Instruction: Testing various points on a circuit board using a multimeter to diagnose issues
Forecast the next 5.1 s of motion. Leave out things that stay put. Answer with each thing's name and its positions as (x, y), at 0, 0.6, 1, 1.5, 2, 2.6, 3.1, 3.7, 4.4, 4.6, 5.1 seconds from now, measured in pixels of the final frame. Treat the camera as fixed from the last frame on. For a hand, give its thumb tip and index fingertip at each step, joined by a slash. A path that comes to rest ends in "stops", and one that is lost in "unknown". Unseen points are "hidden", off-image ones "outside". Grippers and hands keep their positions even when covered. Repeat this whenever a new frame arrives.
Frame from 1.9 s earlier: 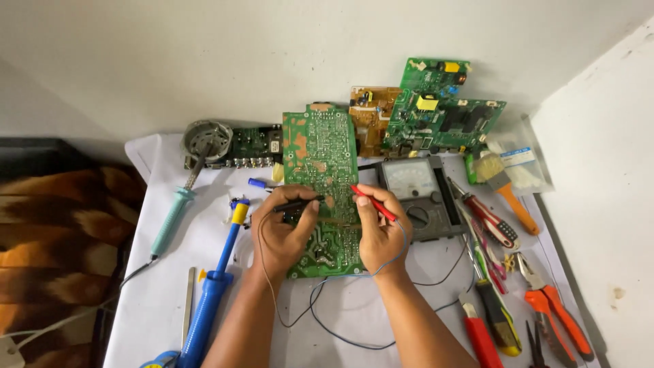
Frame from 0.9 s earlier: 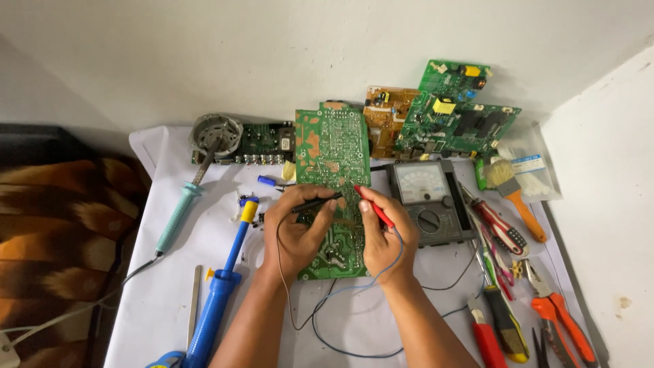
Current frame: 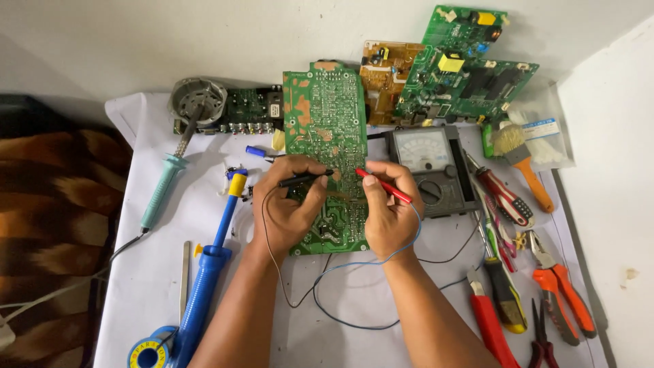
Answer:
right hand: (370, 174)/(369, 165) (367, 177)/(360, 171) stops

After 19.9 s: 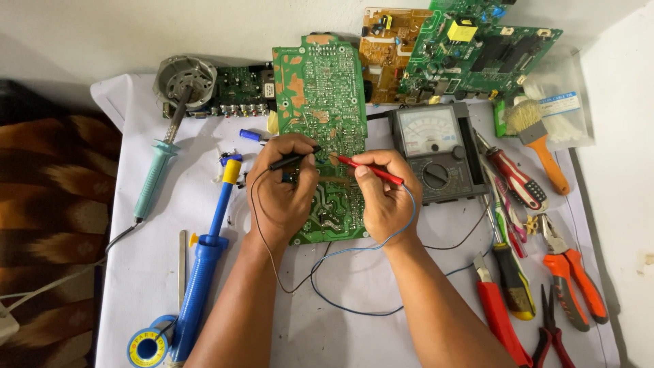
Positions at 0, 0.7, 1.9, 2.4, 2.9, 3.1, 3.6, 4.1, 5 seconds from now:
red multimeter probe: (373, 171) (372, 169) (370, 166) (371, 164) (379, 163) (382, 163) (368, 168) (367, 168) (382, 160)
right hand: (362, 164)/(355, 160) (362, 165)/(354, 161) (358, 156)/(351, 152) (359, 156)/(352, 152) (370, 156)/(363, 150) (371, 152)/(366, 148) (352, 161)/(348, 156) (354, 162)/(350, 155) (372, 154)/(368, 142)

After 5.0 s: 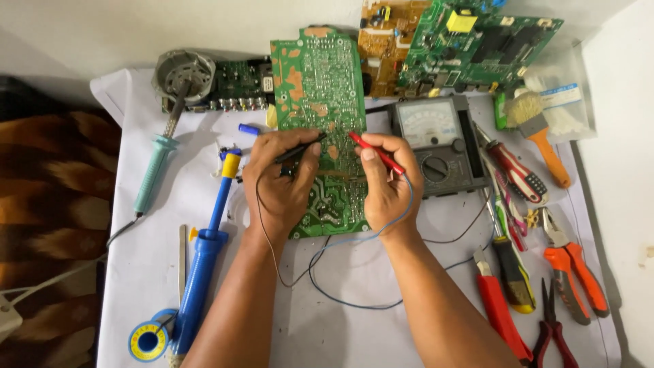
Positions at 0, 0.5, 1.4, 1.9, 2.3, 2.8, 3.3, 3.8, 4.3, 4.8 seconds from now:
left hand: (315, 142)/(311, 136) (322, 146)/(320, 137) (326, 146)/(325, 136) (326, 147)/(326, 137) (322, 144)/(323, 135) (309, 141)/(312, 129) (318, 142)/(318, 132) (322, 142)/(322, 131) stops
right hand: (369, 147)/(365, 135) (370, 147)/(367, 141) (367, 147)/(362, 141) (367, 147)/(363, 142) (367, 149)/(363, 144) (364, 152)/(362, 145) stops

